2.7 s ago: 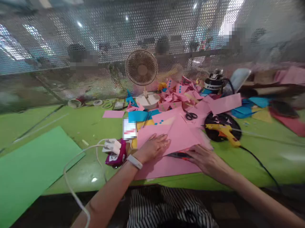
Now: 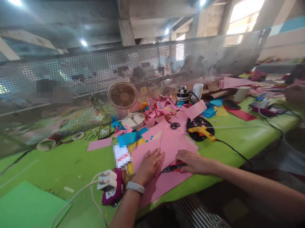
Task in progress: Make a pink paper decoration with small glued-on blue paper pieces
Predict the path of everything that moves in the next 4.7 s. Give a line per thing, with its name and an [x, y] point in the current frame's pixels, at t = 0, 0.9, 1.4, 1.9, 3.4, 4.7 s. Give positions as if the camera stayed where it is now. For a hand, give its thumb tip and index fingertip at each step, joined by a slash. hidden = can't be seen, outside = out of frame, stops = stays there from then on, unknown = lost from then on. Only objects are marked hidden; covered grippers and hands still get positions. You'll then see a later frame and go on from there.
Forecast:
red and black utility knife: [175, 168] [174, 183] [170, 124] [173, 125] hidden hidden
large folded pink paper sheet: [168, 147] [170, 151] [169, 153] [164, 154] [167, 151] [169, 155]
left hand: [161, 161]/[165, 153] [163, 162]/[166, 154] [165, 166]/[157, 152] [163, 166]/[155, 155] [168, 168]/[159, 148] [165, 149]/[167, 150]
right hand: [181, 172]/[178, 166] [186, 186]/[179, 176] [176, 126]/[176, 125] [169, 143]/[165, 135] [176, 115]/[174, 113] [169, 136]/[166, 129]

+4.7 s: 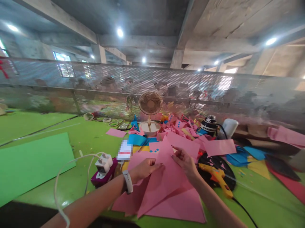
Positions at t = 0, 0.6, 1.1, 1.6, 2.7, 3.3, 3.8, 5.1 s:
large folded pink paper sheet: [164, 174] [162, 161] [172, 166] [161, 155] [163, 165] [160, 166] [162, 165] [161, 163]
left hand: [163, 164]/[165, 168] [158, 154]/[160, 157] [162, 160]/[159, 166] [159, 156]/[162, 161] [162, 174]/[159, 174] [145, 171]/[140, 172] [153, 163]/[154, 160] [168, 195]/[170, 173]
right hand: [173, 155]/[174, 147] [174, 154]/[174, 158] [178, 152]/[178, 153] [169, 167]/[166, 166] [170, 175]/[172, 177] [171, 174]/[174, 179] [171, 174]/[174, 178] [179, 163]/[181, 165]

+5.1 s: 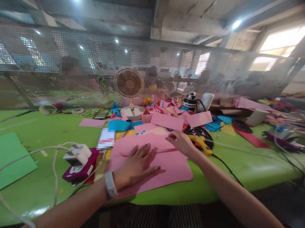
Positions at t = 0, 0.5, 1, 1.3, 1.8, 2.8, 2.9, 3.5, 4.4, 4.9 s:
large folded pink paper sheet: [147, 144] [149, 143] [151, 144] [149, 144] [149, 143] [149, 147] [148, 147] [151, 146] [154, 144] [153, 144]
left hand: [157, 171]/[158, 150] [156, 170]/[156, 150] [157, 172]/[156, 152] [157, 172]/[156, 151] [156, 172]/[156, 151] [140, 178]/[132, 153] [140, 177]/[131, 154] [151, 156]/[147, 156] [154, 153]/[146, 155] [156, 151]/[145, 156]
right hand: [165, 139]/[167, 142] [153, 168]/[155, 146] [153, 169]/[155, 148] [154, 170]/[155, 149] [156, 171]/[155, 147] [163, 166]/[161, 145] [163, 166]/[162, 145] [162, 160]/[161, 145] [166, 155]/[174, 154] [180, 152]/[181, 152]

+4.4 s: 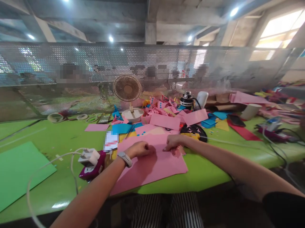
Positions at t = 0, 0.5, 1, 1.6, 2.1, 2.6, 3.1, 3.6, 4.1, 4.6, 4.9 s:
large folded pink paper sheet: [153, 144] [153, 144] [151, 144] [152, 144] [151, 144] [148, 144] [145, 147] [144, 146] [147, 143] stops
left hand: [154, 151]/[147, 154] [155, 150]/[147, 154] [156, 150]/[146, 155] [156, 150]/[147, 155] [156, 151]/[147, 154] [148, 156]/[139, 159] [131, 159]/[120, 165] [122, 159]/[115, 162] [145, 154]/[145, 155] [144, 152]/[145, 153] [141, 152]/[144, 153]
right hand: [165, 153]/[171, 151] [178, 149]/[179, 148] [173, 148]/[181, 152] [178, 147]/[185, 156] [158, 144]/[164, 152] [155, 150]/[158, 156] [155, 151]/[158, 156] [155, 151]/[158, 156] [154, 155]/[154, 150] [155, 152]/[156, 154] [154, 152]/[155, 153]

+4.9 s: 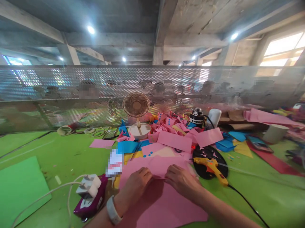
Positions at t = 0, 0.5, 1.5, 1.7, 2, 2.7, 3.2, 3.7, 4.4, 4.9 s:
left hand: [149, 179]/[153, 181] [154, 178]/[155, 179] [155, 176]/[154, 179] [156, 177]/[155, 178] [155, 178]/[155, 181] [154, 175]/[153, 178] [172, 208]/[166, 174] [172, 204]/[165, 175] [169, 201]/[167, 174] [167, 199]/[164, 173]
right hand: [165, 181]/[166, 183] [167, 179]/[167, 182] [168, 176]/[169, 179] [168, 176]/[170, 179] [161, 196]/[153, 188] [168, 175]/[171, 179] [168, 174]/[172, 179] [170, 173]/[172, 176] [182, 158]/[183, 160] [166, 189]/[167, 171]

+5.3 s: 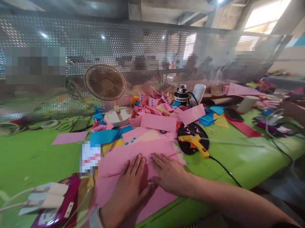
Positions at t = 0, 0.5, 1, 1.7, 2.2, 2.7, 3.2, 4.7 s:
large folded pink paper sheet: [141, 153] [140, 157] [139, 157] [140, 157] [138, 161] [140, 159] [140, 159] [145, 157]
left hand: [152, 186]/[147, 161] [155, 191]/[147, 163] [153, 191]/[146, 164] [150, 194]/[141, 165] [129, 214]/[113, 182] [154, 182]/[151, 159] [154, 183]/[150, 159] [154, 169]/[147, 170]
right hand: [150, 180]/[150, 160] [153, 183]/[150, 165] [152, 182]/[150, 164] [163, 185]/[161, 159] [167, 183]/[164, 157] [170, 184]/[168, 158] [149, 169]/[155, 169] [156, 170]/[165, 169]

